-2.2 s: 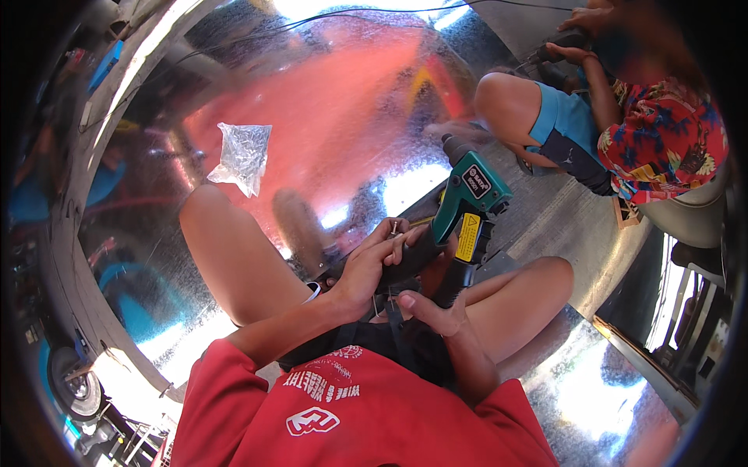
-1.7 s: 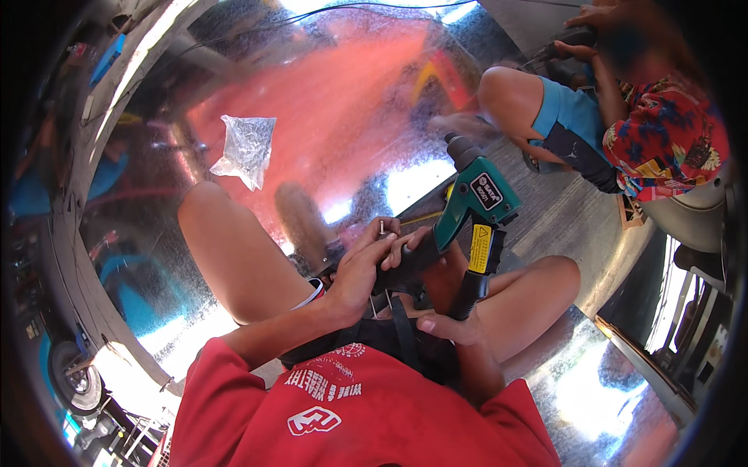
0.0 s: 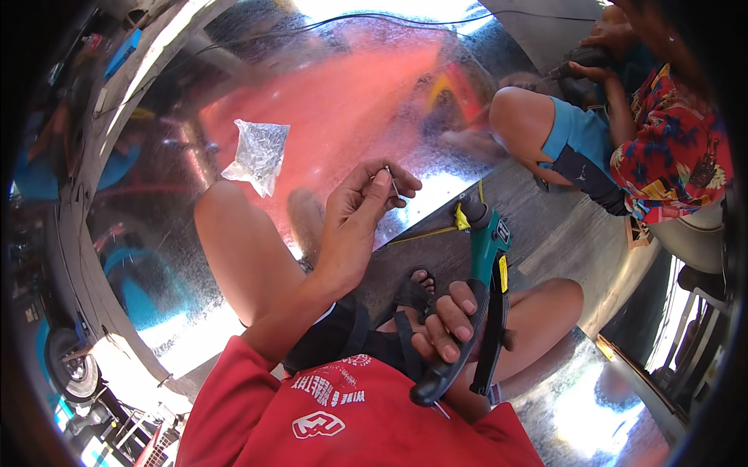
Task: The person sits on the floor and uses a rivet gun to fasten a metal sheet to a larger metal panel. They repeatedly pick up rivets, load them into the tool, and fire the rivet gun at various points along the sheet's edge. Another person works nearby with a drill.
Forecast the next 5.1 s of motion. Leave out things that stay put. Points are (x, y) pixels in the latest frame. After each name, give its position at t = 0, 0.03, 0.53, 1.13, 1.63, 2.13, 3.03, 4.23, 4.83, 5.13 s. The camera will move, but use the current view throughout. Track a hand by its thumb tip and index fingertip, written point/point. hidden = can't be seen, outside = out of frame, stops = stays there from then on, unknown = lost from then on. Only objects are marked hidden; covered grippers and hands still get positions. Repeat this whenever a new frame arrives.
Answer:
green and black hand rivet gun: (487, 280) (488, 280) (486, 275) (487, 281) (452, 320) (462, 270) (395, 224) (393, 222) (476, 204) (484, 197)
small silver blind rivet: (393, 182) (397, 182) (441, 189) (455, 195) (462, 214) (433, 172) (451, 208) (423, 188) hidden hidden
left hand: (389, 178)/(406, 177) (390, 178)/(409, 175) (425, 186)/(440, 169) (440, 190)/(458, 178) (448, 208)/(475, 221) (410, 173)/(458, 169) (395, 252)/(384, 234) (396, 250)/(383, 249) (468, 214)/(457, 210) (473, 208)/(472, 213)
right hand: (513, 348)/(476, 311) (514, 348)/(479, 314) (509, 333)/(488, 316) (507, 355)/(478, 324) (425, 400)/(404, 338) (463, 351)/(420, 292) (454, 217)/(464, 200) (421, 192)/(434, 177) (494, 218)/(485, 227) (497, 212)/(492, 219)

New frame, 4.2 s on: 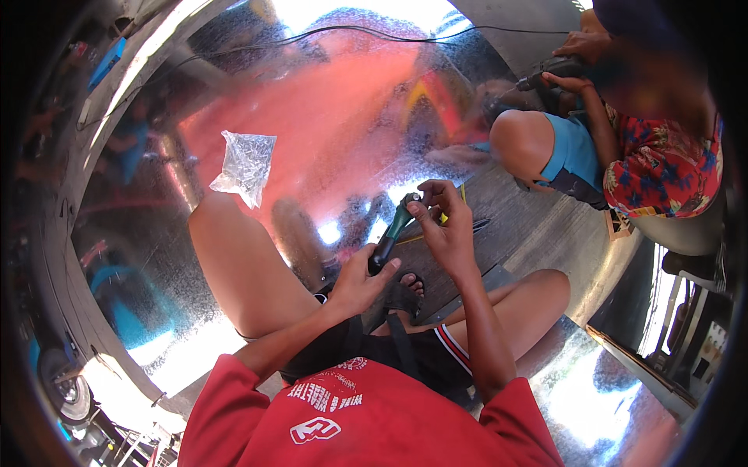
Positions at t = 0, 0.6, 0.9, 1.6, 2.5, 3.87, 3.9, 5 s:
green and black hand rivet gun: (392, 233) (465, 210) (472, 203) (465, 205) (461, 205) (462, 200) (461, 199) (470, 205)
left hand: (396, 261)/(382, 260) (458, 220)/(447, 215) (463, 214)/(461, 217) (453, 206)/(466, 226) (444, 220)/(458, 234) (446, 216)/(460, 234) (446, 216)/(461, 233) (454, 221)/(464, 234)
right hand: (420, 204)/(432, 188) (483, 222)/(475, 231) (486, 217)/(481, 223) (469, 197)/(474, 204) (444, 207)/(455, 220) (448, 192)/(453, 212) (444, 195)/(453, 214) (451, 208)/(458, 218)

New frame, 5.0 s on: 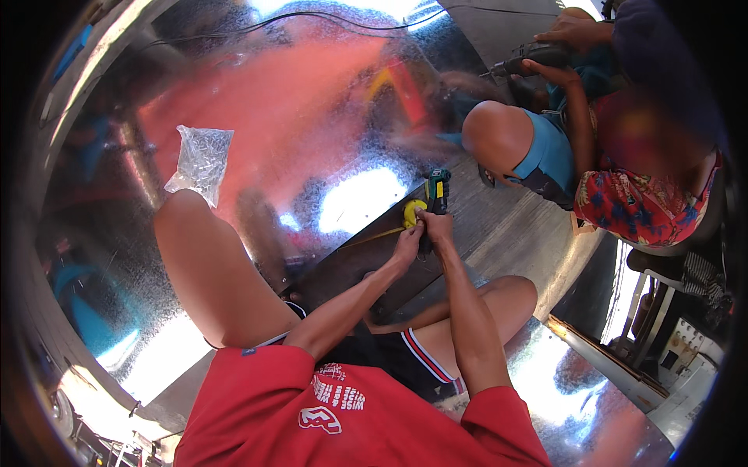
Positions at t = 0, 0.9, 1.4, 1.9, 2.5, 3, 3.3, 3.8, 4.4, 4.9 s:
left hand: (418, 219)/(428, 231) (422, 218)/(428, 227) (441, 234)/(435, 230) (440, 243)/(422, 223) (442, 225)/(440, 229) (415, 211)/(428, 236) stops
right hand: (415, 206)/(422, 215) (422, 196)/(425, 207) (418, 195)/(423, 207) (416, 204)/(419, 216) (422, 188)/(422, 206) (424, 198)/(430, 209) (409, 201)/(422, 217) (413, 204)/(425, 215) (412, 203)/(428, 217) (420, 193)/(429, 212)

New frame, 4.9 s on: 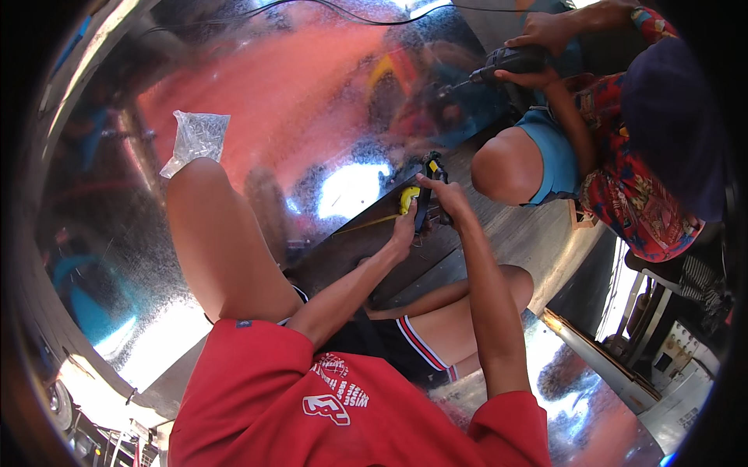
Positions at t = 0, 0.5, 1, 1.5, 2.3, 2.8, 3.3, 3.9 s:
green and black hand rivet gun: (430, 187) (431, 192) (431, 189) (431, 190) (438, 189) (425, 190) (419, 194) (416, 173)
left hand: (412, 199)/(426, 214) (416, 200)/(428, 214) (414, 201)/(425, 213) (415, 200)/(428, 216) (422, 204)/(433, 215) (413, 201)/(424, 211) (398, 204)/(416, 224) (383, 183)/(406, 210)
right hand: (419, 181)/(428, 201) (414, 193)/(426, 206) (416, 189)/(421, 205) (417, 187)/(421, 200) (427, 191)/(426, 201) (411, 192)/(420, 201) (404, 197)/(405, 210) (402, 185)/(397, 192)

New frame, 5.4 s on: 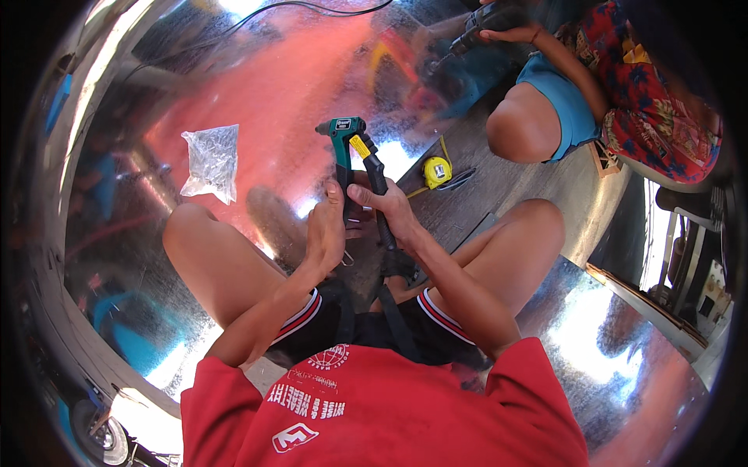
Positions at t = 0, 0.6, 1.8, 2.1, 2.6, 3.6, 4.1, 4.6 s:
green and black hand rivet gun: (356, 169) (358, 187) (352, 183) (354, 182) (356, 171) (377, 212) (396, 209) (398, 211)
small silver blind rivet: hidden hidden hidden hidden hidden (292, 147) (304, 144) (309, 153)
left hand: (320, 182)/(354, 199) (335, 201)/(356, 219) (225, 172)/(219, 167) (212, 166)/(213, 164) (205, 142)/(199, 143) (293, 151)/(297, 136) (307, 147)/(302, 137) (316, 156)/(309, 136)
right hand: (359, 192)/(348, 190) (343, 208)/(344, 196) (366, 225)/(353, 191) (364, 224)/(352, 190) (367, 218)/(351, 180) (366, 216)/(348, 209) (426, 204)/(382, 205) (406, 235)/(374, 220)

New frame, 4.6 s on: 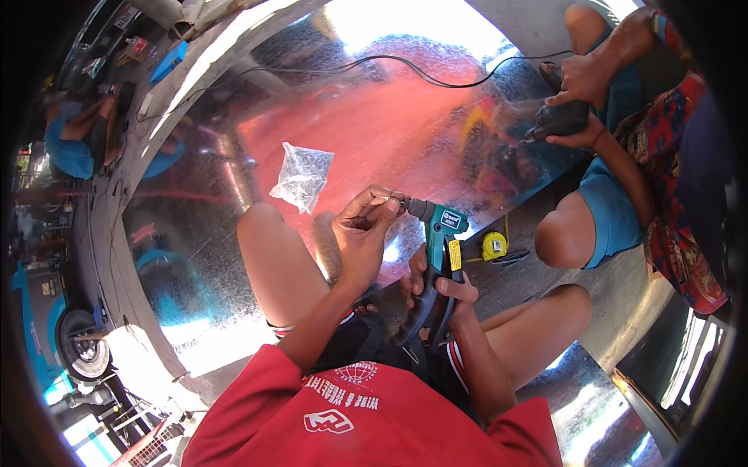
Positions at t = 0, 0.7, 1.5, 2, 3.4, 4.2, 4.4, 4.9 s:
green and black hand rivet gun: (444, 264) (411, 268) (397, 253) (401, 257) (167, 384) (196, 426) (207, 425) (206, 416)
left hand: (394, 203)/(393, 185) (390, 227)/(396, 188) (409, 210)/(399, 190) (434, 247)/(403, 196) (174, 372)/(143, 304) (201, 426)/(162, 369) (212, 427)/(172, 377) (214, 423)/(171, 366)
right hand: (444, 283)/(424, 267) (414, 303)/(389, 276) (388, 274)/(388, 264) (385, 280)/(389, 256) outside outside/(457, 429) outside outside

